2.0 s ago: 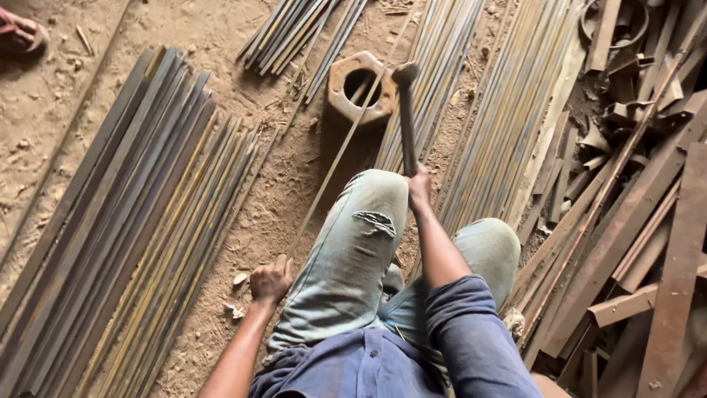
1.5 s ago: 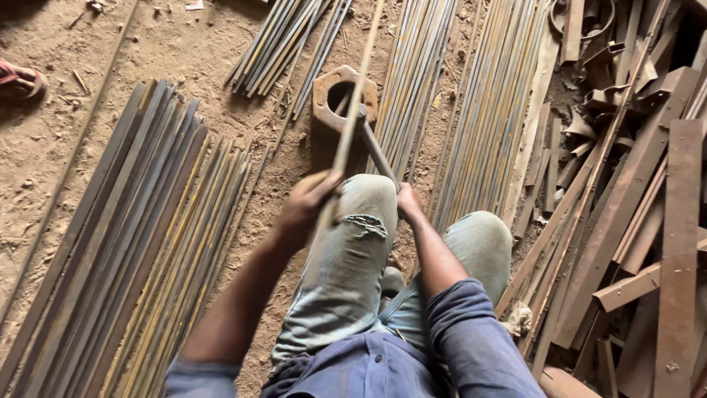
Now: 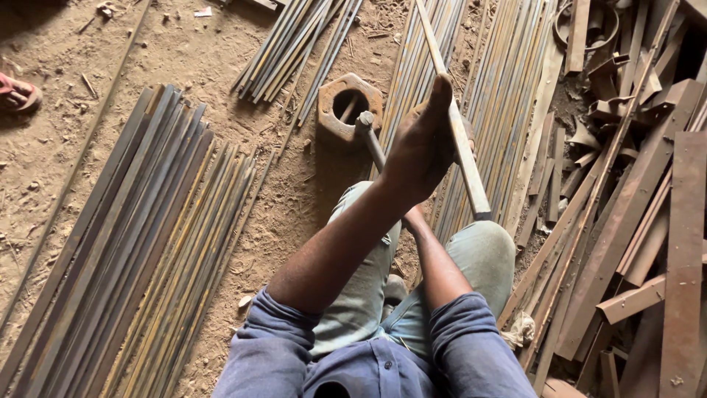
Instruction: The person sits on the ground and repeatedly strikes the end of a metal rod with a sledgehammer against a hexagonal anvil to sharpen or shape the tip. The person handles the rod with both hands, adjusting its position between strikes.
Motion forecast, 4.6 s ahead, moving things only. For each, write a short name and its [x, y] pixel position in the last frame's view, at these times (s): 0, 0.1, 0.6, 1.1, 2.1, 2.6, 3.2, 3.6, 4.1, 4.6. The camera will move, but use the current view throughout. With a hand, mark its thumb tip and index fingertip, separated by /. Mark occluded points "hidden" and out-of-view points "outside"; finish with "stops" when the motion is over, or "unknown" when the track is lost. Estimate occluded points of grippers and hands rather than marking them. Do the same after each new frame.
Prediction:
long thin square metal rod: [444, 83] [434, 82] [340, 141] [350, 138] [303, 187] [183, 162] [279, 80] [345, 111] [398, 135] [465, 107]
metal-handled sledgehammer: [374, 147] [373, 147] [409, 130] [382, 133] [392, 152] [394, 152] [391, 153] [389, 151] [386, 150] [381, 138]
left hand: [435, 85]/[454, 116] [423, 89]/[448, 114] [324, 204]/[325, 217] [323, 214]/[324, 227] [294, 211]/[297, 221] [146, 70]/[147, 47] [297, 73]/[308, 79] [352, 139]/[363, 132] [390, 172]/[413, 157] [449, 100]/[477, 107]
right hand: [389, 196]/[391, 205] [391, 199]/[394, 201] [396, 185]/[405, 184] [395, 177]/[397, 163] [402, 199]/[408, 191] [406, 201]/[408, 191] [403, 201]/[405, 191] [403, 198]/[404, 189] [399, 198]/[400, 188] [393, 195]/[401, 188]

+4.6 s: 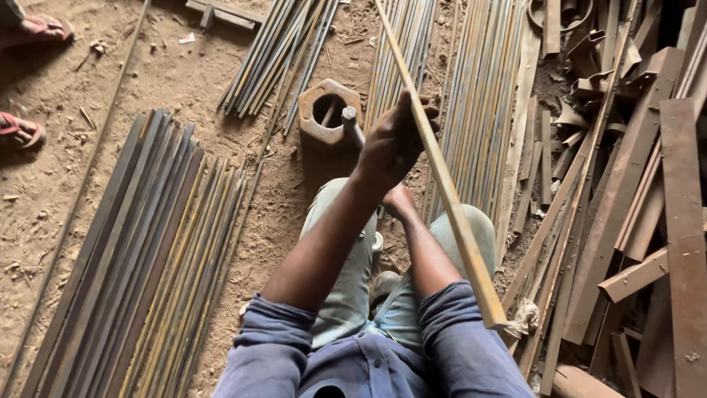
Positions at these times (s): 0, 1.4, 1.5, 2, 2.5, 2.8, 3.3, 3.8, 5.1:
long thin square metal rod: [413, 97] [326, 132] [327, 133] [318, 165] [335, 119] [337, 102] [383, 62] [420, 41] [326, 126]
metal-handled sledgehammer: [360, 140] [385, 150] [387, 136] [371, 119] [370, 160] [371, 156] [362, 143] [364, 148] [375, 148]
left hand: [397, 93]/[425, 96] [298, 220]/[302, 235] [289, 248]/[293, 261] [263, 317]/[265, 328] [290, 245]/[290, 244] [310, 206]/[311, 209] [374, 150]/[404, 131] [416, 81]/[457, 92] [291, 228]/[293, 242]
right hand: [379, 194]/[387, 186] [385, 192]/[389, 193] [387, 190]/[390, 186] [385, 174]/[385, 157] [386, 202]/[394, 197] [383, 199]/[394, 196] [374, 195]/[387, 190] [376, 192]/[387, 188] [380, 193]/[382, 192]

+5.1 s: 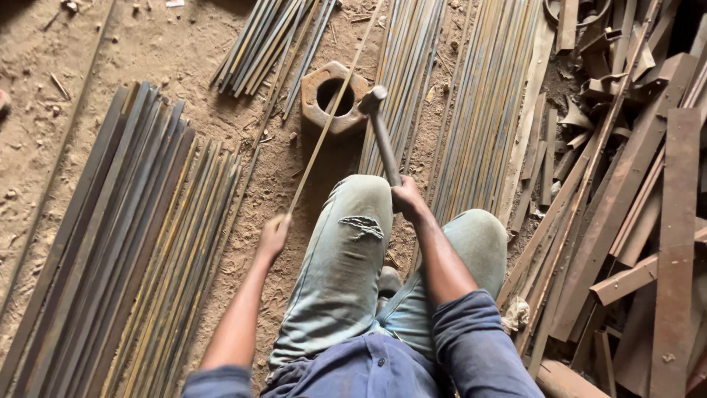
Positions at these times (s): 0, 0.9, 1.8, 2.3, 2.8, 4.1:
long thin square metal rod: [334, 113] [325, 144] [451, 68] [478, 63] [457, 64] [311, 167]
metal-handled sledgehammer: [383, 142] [382, 131] [363, 140] [367, 138] [377, 135] [392, 121]
left hand: [289, 216]/[289, 230] [261, 287]/[264, 291] [455, 149]/[498, 154] [477, 128]/[511, 151] [458, 160]/[461, 138] [242, 330]/[244, 345]
right hand: [385, 188]/[386, 187] [381, 178]/[390, 169] [388, 185]/[392, 183] [384, 188]/[389, 187] [388, 180]/[388, 180] [390, 175]/[395, 163]

